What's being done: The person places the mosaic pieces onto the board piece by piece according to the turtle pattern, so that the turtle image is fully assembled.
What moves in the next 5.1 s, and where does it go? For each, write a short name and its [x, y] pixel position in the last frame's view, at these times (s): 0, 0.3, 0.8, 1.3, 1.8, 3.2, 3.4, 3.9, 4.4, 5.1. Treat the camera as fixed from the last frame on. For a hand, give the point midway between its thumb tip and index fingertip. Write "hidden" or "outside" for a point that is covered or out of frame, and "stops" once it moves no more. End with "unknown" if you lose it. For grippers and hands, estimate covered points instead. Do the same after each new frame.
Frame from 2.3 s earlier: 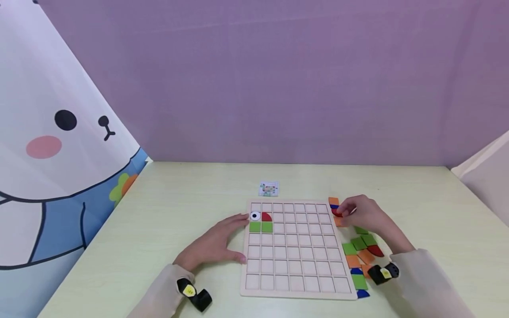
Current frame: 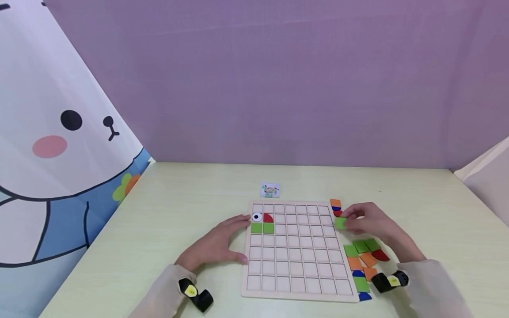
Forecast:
green square tile: [340, 223] [324, 223] [304, 223] [288, 228] [276, 233] [269, 239] stops
right hand: [341, 223] [325, 222] [304, 221] [287, 224] [275, 231] [269, 237] [270, 237] [268, 242] [268, 241] [271, 238]

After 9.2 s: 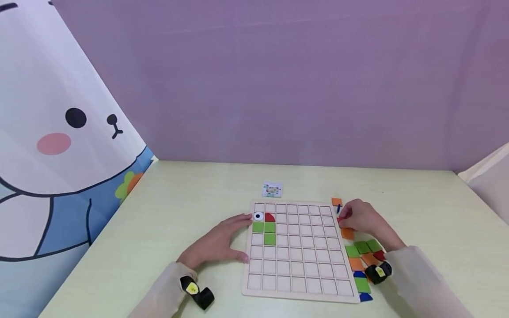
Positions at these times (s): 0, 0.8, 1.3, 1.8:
red quarter-circle tile: [340, 220] [330, 225] [312, 235] [292, 245]
right hand: [339, 223] [329, 224] [311, 233] [292, 242]

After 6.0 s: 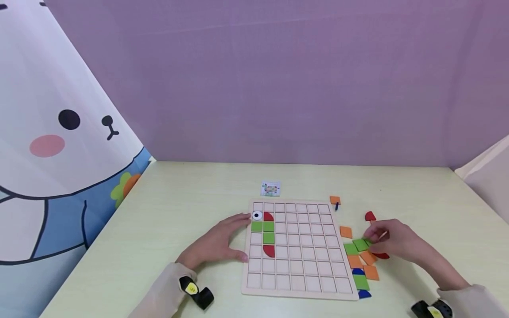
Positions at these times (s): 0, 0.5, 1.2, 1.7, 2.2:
red quarter-circle tile: [382, 255] [379, 254] [371, 251] [373, 250] [348, 239]
right hand: [366, 244] [379, 256] [370, 254] [370, 253] [344, 243]

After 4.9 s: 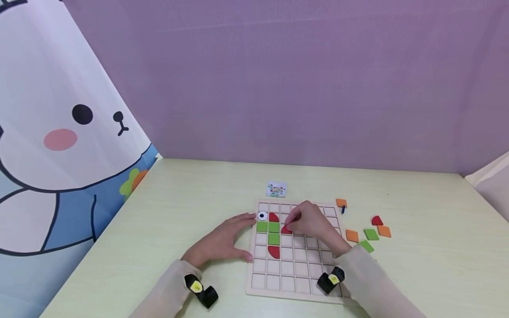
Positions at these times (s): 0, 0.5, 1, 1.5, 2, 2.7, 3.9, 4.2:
orange square tile: [352, 236] [352, 236] [352, 236] [352, 236] [352, 236] [353, 242] [324, 239] [308, 240]
right hand: [284, 226] [288, 226] [310, 225] [335, 228] [350, 237] [352, 244] [322, 237] [307, 236]

